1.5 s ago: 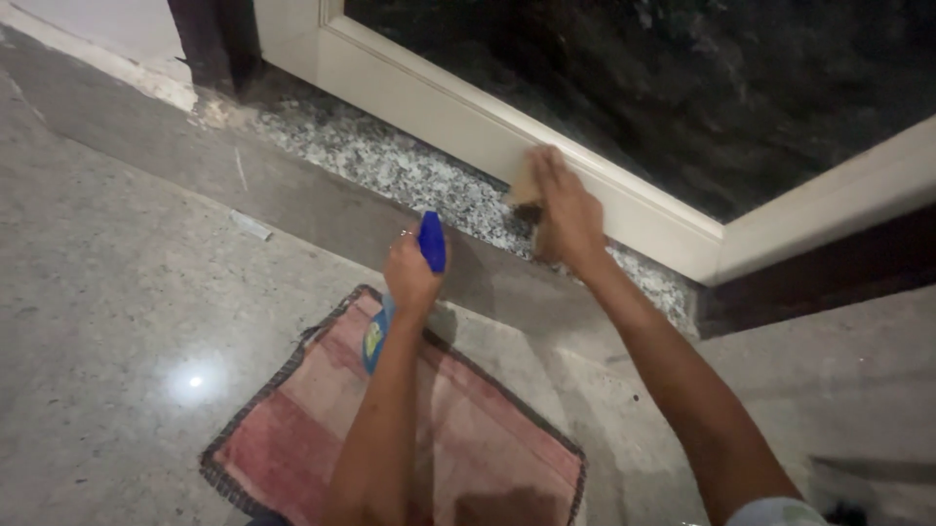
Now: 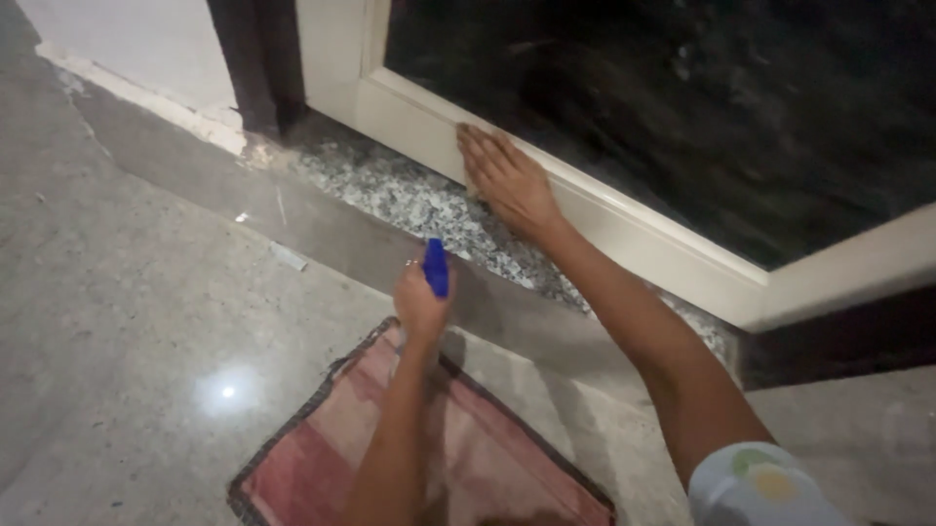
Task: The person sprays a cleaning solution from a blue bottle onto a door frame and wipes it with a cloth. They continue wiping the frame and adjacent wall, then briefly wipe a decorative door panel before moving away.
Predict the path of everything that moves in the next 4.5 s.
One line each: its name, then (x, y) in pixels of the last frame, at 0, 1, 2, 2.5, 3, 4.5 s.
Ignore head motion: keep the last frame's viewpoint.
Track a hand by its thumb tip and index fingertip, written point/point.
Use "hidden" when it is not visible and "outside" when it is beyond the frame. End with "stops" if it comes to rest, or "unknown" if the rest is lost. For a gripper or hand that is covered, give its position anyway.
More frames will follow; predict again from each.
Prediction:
tan cleaning cloth: (475, 172) (465, 190) (505, 234) (488, 217) (664, 252) (895, 157)
left hand: (453, 266)/(428, 261) (433, 260)/(411, 264) (440, 260)/(417, 261) (441, 261)/(417, 259) (448, 263)/(424, 262) (457, 256)/(432, 250)
right hand: (488, 182)/(471, 140) (473, 197)/(454, 140) (517, 218)/(503, 181) (492, 223)/(491, 167) (670, 270)/(665, 228) (839, 146)/(931, 95)

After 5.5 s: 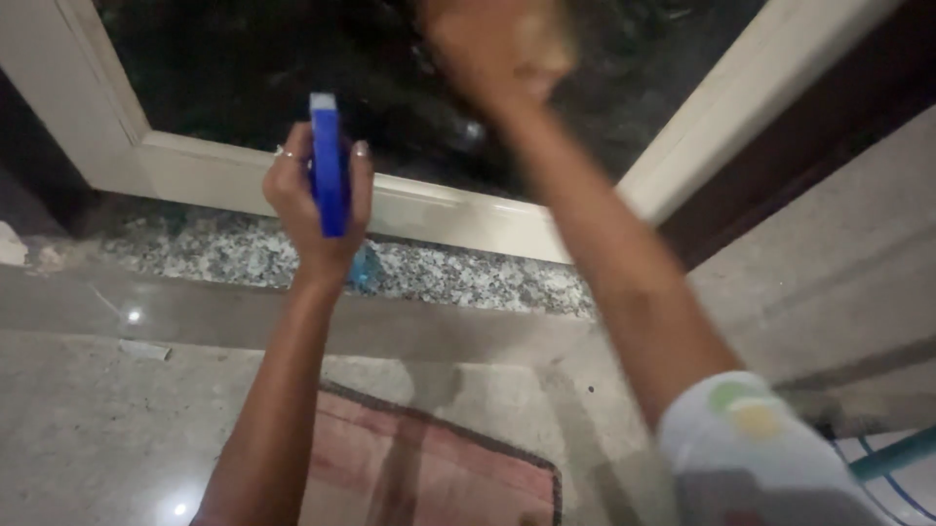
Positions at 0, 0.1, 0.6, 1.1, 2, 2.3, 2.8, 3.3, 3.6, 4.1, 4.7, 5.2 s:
blue spray bottle: (332, 197) (334, 198) (330, 155) (305, 177) (308, 173) (305, 168) (328, 177) (391, 174) (411, 172) (501, 223) (571, 184) (592, 196)
tan cleaning cloth: (441, 56) (428, 54) (680, 154) (412, 75) outside (469, 195) (776, 24) (704, 152) (810, 48) (660, 163) (684, 183) (658, 207)
left hand: (361, 139)/(343, 148) (360, 140)/(344, 148) (356, 122)/(329, 119) (337, 145)/(306, 126) (341, 149)/(318, 134) (338, 146)/(318, 139) (363, 148)/(342, 138) (429, 149)/(407, 135) (449, 157)/(428, 135) (541, 203)/(522, 176) (604, 178)/(585, 151) (623, 195)/(599, 158)

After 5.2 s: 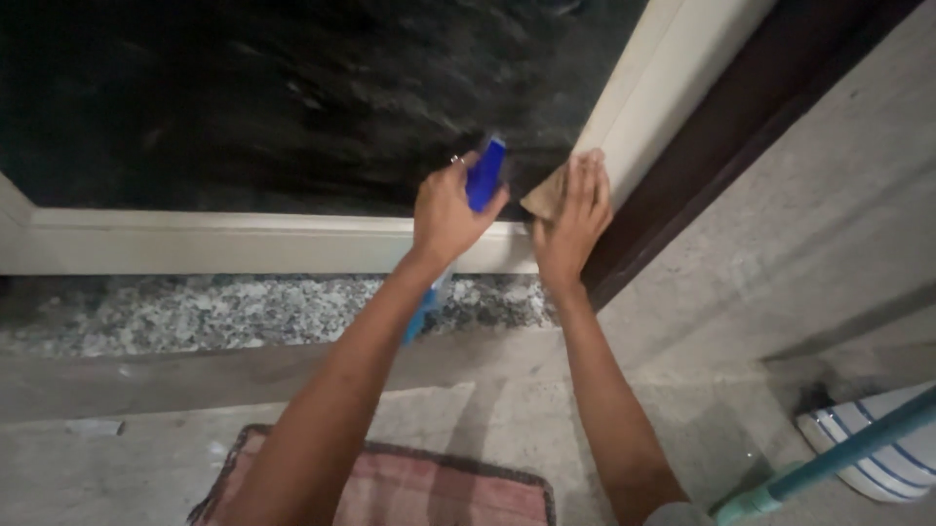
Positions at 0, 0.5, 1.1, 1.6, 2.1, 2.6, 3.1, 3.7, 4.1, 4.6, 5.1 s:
blue spray bottle: (480, 193) (463, 191) (438, 193) (430, 197) (425, 198) (424, 201) (424, 206) (426, 217) (428, 214) (438, 205) (431, 240)
tan cleaning cloth: (551, 196) (561, 195) (562, 181) (550, 191) (541, 209) (523, 217) (501, 159) (466, 247) (488, 242) (681, 166) (567, 279)
left hand: (506, 187)/(479, 157) (492, 180)/(470, 158) (472, 175)/(451, 164) (459, 177)/(443, 174) (457, 180)/(443, 176) (454, 182)/(438, 175) (452, 188)/(433, 177) (453, 201)/(432, 180) (457, 193)/(438, 173) (470, 185)/(451, 171) (462, 215)/(447, 204)
right hand: (542, 220)/(575, 164) (563, 206)/(568, 165) (573, 190)/(577, 146) (556, 201)/(559, 154) (540, 230)/(550, 182) (536, 238)/(545, 180) (490, 127)/(528, 87) (478, 259)/(476, 215) (511, 223)/(502, 184) (648, 184)/(673, 152) (563, 270)/(560, 258)

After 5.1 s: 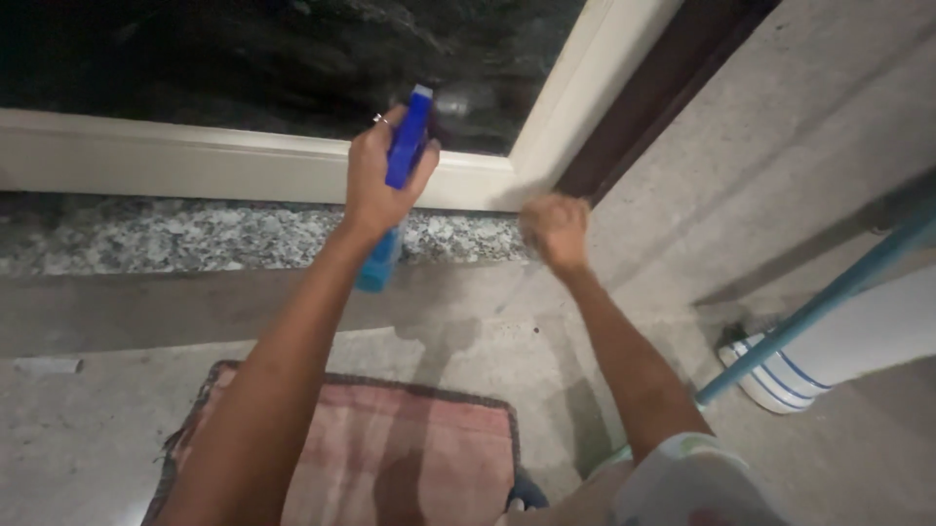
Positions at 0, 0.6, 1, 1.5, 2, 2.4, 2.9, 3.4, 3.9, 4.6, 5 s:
blue spray bottle: (401, 167) (390, 183) (419, 217) (505, 230) (530, 228) (538, 228) (517, 243) (452, 281) (405, 299) (265, 341) (269, 346)
tan cleaning cloth: (538, 222) (612, 225) (700, 143) (661, 161) (583, 256) (576, 266) (570, 277) (580, 265) (453, 291) (486, 292) (303, 323)
left hand: (436, 142)/(420, 128) (422, 155)/(408, 154) (452, 187)/(437, 183) (539, 209)/(529, 204) (561, 218)/(552, 204) (574, 217)/(561, 210) (550, 234)/(543, 224) (483, 267)/(471, 263) (430, 287)/(416, 267) (286, 311)/(277, 311) (292, 317)/(282, 309)
right hand: (535, 212)/(533, 199) (565, 219)/(617, 203) (651, 153)/(692, 135) (631, 150)/(679, 138) (625, 218)/(648, 227) (768, 88)/(806, 86) (613, 266)/(568, 257) (630, 250)/(580, 251) (501, 277)/(468, 276) (513, 281)/(480, 273) (347, 306)/(317, 309)

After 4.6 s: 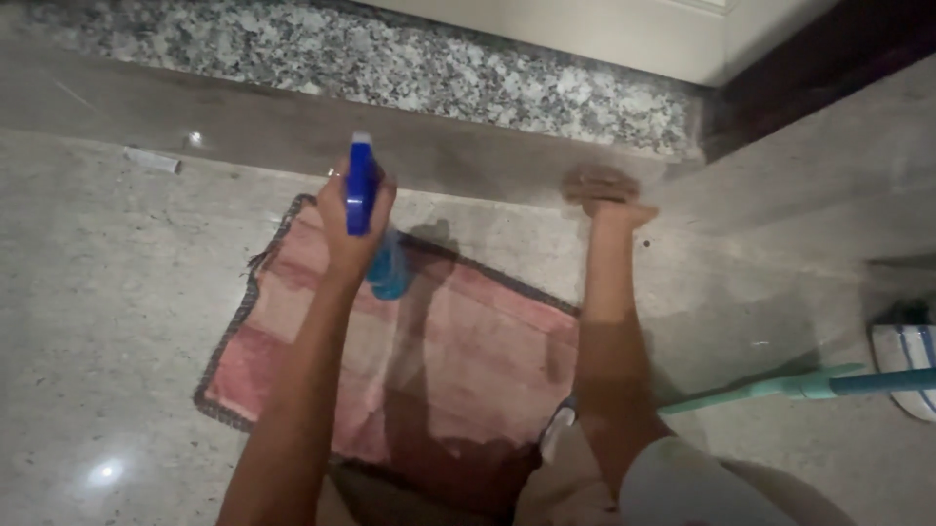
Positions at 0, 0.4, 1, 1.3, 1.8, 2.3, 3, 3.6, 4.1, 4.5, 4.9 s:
blue spray bottle: (360, 212) (363, 217) (361, 214) (360, 210) (359, 211) (303, 197) (368, 203) (399, 203) (377, 202) (380, 205) (324, 195)
tan cleaning cloth: (603, 187) (391, 171) (516, 169) (407, 120) (595, 124) (477, 89) (408, 139) outside outside outside (530, 18)
left hand: (387, 180)/(377, 179) (392, 188)/(381, 175) (389, 181)/(379, 179) (387, 181)/(376, 173) (385, 177)/(375, 177) (326, 165)/(319, 163) (390, 177)/(379, 169) (421, 190)/(398, 167) (402, 184)/(390, 166) (401, 190)/(381, 163) (349, 175)/(339, 166)
right hand: (641, 182)/(605, 163) (441, 162)/(409, 159) (580, 140)/(548, 134) (485, 124)/(464, 117) (560, 112)/(592, 79) (462, 108)/(462, 87) (443, 114)/(422, 99) (463, 36)/outside outside (300, 4)/outside (497, 63)/outside

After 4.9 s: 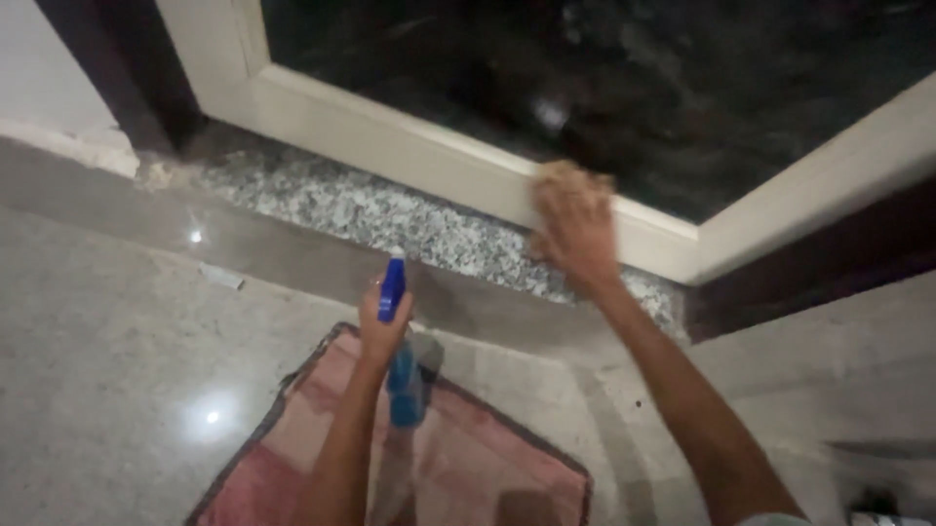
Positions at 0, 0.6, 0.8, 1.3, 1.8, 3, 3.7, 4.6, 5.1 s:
blue spray bottle: (388, 307) (391, 309) (403, 311) (410, 318) (400, 321) (418, 323) (424, 314) (453, 238) (448, 203)
tan cleaning cloth: (563, 202) (391, 131) (522, 191) (608, 219) (540, 209) (629, 220) (611, 199) (508, 182) (529, 218)
left hand: (411, 294)/(403, 286) (410, 292)/(401, 290) (422, 294)/(412, 287) (431, 299)/(415, 284) (428, 296)/(420, 298) (438, 301)/(430, 298) (446, 292)/(437, 287) (464, 229)/(452, 204) (479, 195)/(463, 175)
right hand: (537, 226)/(542, 180) (382, 196)/(377, 129) (500, 201)/(515, 156) (542, 222)/(583, 178) (531, 223)/(543, 175) (574, 216)/(620, 194) (553, 216)/(632, 190) (492, 191)/(487, 180) (550, 225)/(538, 201)

